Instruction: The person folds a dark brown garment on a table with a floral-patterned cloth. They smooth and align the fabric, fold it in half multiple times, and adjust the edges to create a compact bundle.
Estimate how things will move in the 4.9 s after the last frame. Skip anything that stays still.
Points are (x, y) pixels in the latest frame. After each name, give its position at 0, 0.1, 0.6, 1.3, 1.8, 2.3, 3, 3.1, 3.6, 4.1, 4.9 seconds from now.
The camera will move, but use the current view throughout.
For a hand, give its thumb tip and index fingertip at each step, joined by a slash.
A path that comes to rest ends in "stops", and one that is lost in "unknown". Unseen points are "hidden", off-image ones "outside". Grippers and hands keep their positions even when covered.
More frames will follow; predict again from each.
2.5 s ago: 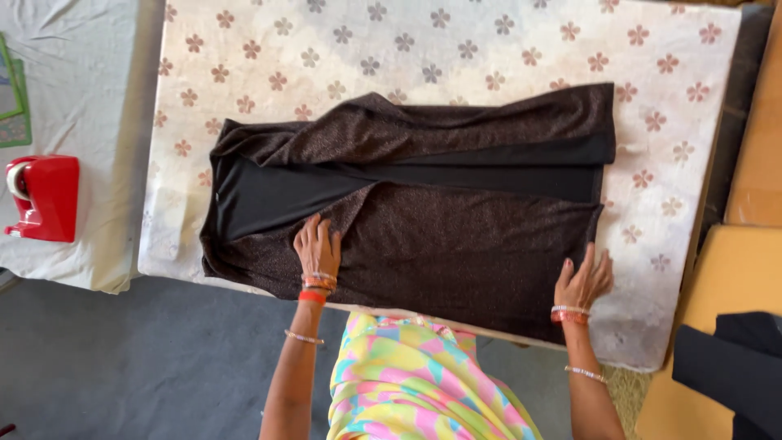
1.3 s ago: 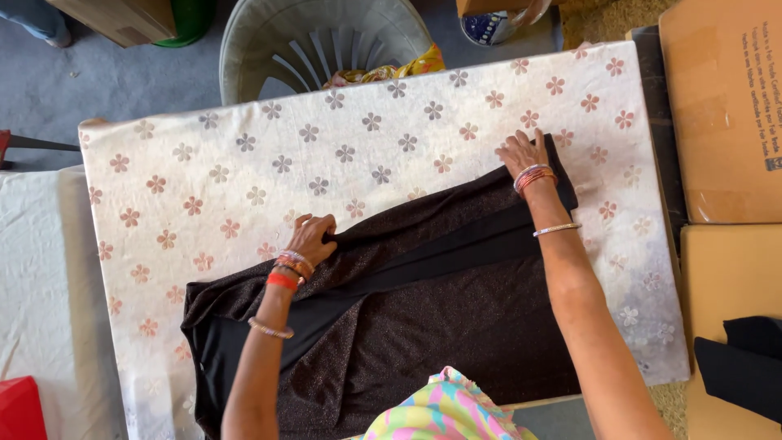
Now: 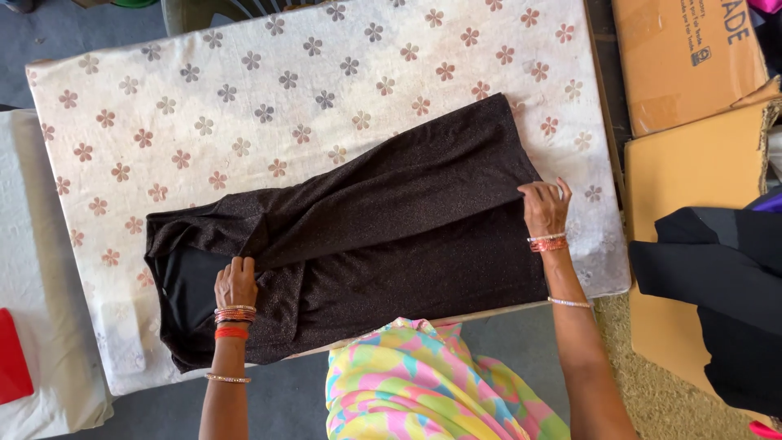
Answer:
dark brown sleeveless garment: (360, 244) (362, 243) (363, 243) (375, 240) (333, 277) (328, 282) (325, 283) (329, 282) (342, 285) (335, 293) (331, 286)
left hand: (247, 272)/(249, 264) (248, 271)/(250, 265) (258, 275)/(260, 266) (244, 264)/(235, 261) (219, 262)/(221, 267) (187, 263)/(191, 259) (189, 236)/(182, 229) (187, 237)/(183, 229) (248, 257)/(246, 247) (168, 263)/(190, 265) (152, 256)/(145, 263)
right hand: (526, 191)/(522, 189) (530, 195)/(526, 194) (527, 210)/(515, 206) (431, 233)/(440, 208) (265, 308)/(244, 288) (303, 268)/(303, 248) (278, 270)/(291, 255) (284, 259)/(295, 252) (297, 239)/(312, 235) (278, 283)/(297, 262) (283, 302)/(294, 277)

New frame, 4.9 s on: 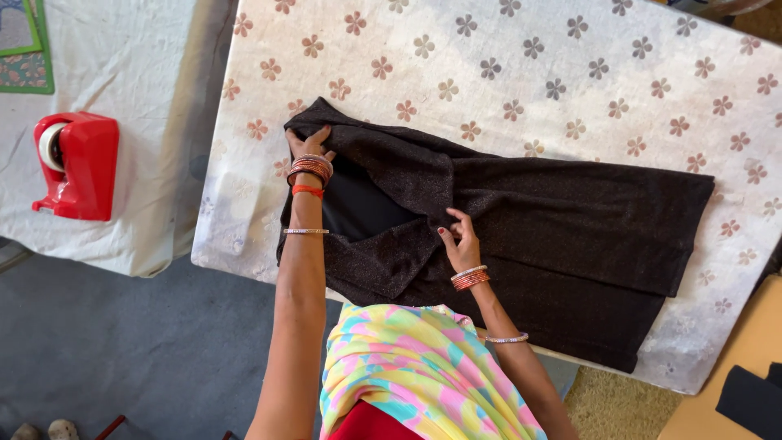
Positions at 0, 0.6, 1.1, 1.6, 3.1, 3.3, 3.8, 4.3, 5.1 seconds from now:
dark brown sleeveless garment: (489, 232) (485, 233) (485, 233) (490, 234) (485, 227) (484, 226) (482, 226) (496, 223) (523, 214)
left hand: (321, 123)/(296, 125) (313, 131)/(295, 133) (434, 143)/(431, 128) (426, 176)/(432, 168) (414, 121)/(407, 116) (408, 119)/(408, 113) (416, 127)/(426, 113) (465, 258)/(476, 243) (466, 222)/(475, 201)
right hand: (441, 227)/(455, 208) (449, 237)/(458, 216) (466, 252)/(468, 243) (461, 267)/(465, 270) (513, 266)/(517, 265) (510, 254)/(506, 259) (552, 262)/(549, 266) (649, 251)/(658, 263) (667, 255)/(696, 263)

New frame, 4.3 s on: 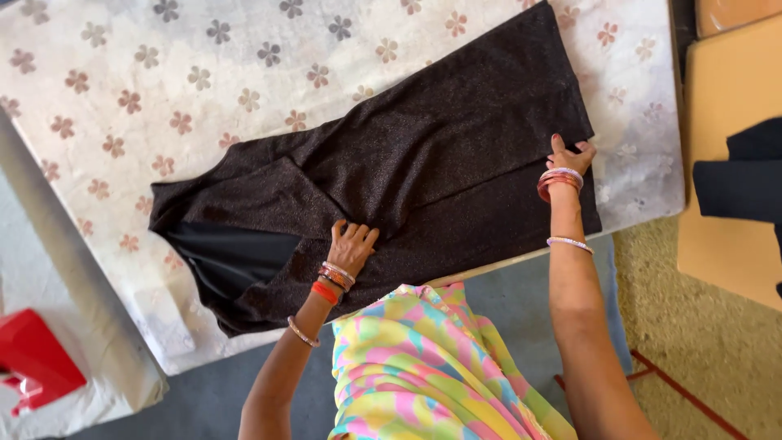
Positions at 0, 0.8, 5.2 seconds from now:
dark brown sleeveless garment: (391, 196) (396, 180) (338, 212)
left hand: (373, 249)/(374, 230) (349, 219)/(341, 197) (148, 260)/(127, 258)

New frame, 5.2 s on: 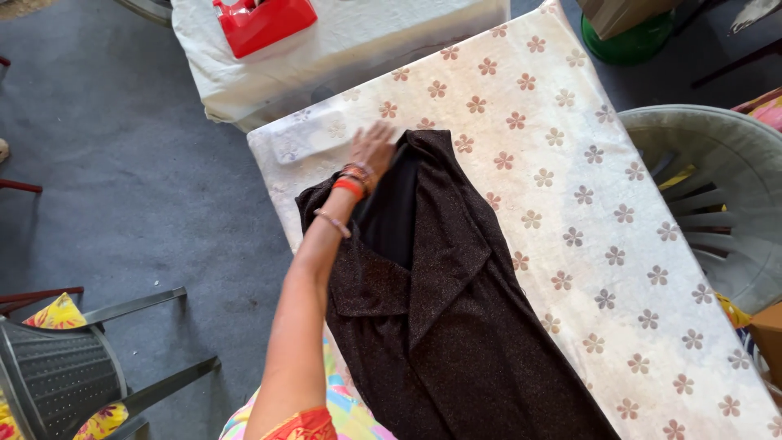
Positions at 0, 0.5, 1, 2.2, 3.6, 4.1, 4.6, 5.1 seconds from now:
dark brown sleeveless garment: (452, 330) (442, 322) (461, 326) (449, 361) (443, 341) (430, 317) (427, 351) (429, 363)
left hand: (396, 151)/(396, 131) (327, 173)/(321, 168) (321, 171)/(319, 169) (307, 192)/(304, 182) (428, 308)/(425, 300) (432, 307)/(437, 252) (415, 299)/(404, 230) (392, 204)/(372, 161)

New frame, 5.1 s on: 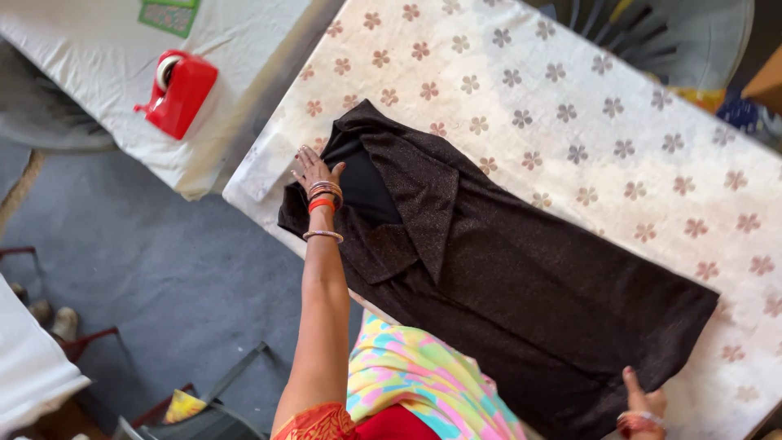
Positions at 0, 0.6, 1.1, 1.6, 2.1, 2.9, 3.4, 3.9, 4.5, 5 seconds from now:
dark brown sleeveless garment: (489, 269) (508, 278) (511, 282) (508, 277) (546, 204) (564, 122) (554, 130) (540, 147) (548, 133) (540, 146)
left hand: (346, 163)/(303, 142) (418, 225)/(381, 214) (417, 228)/(388, 216) (408, 220)/(394, 215) (427, 99)/(417, 74) (417, 81)/(422, 61) (415, 74)/(421, 56) (401, 119)/(404, 113) (431, 94)/(422, 40) (431, 110)/(426, 62)
right hand: (625, 360)/(639, 368) (630, 362)/(648, 364) (629, 356)/(643, 357) (626, 358)/(630, 362) (709, 318)/(716, 324) (698, 249)/(714, 247) (716, 270)/(717, 252) (686, 291)/(702, 277) (649, 223)/(683, 195) (659, 224)/(662, 214)

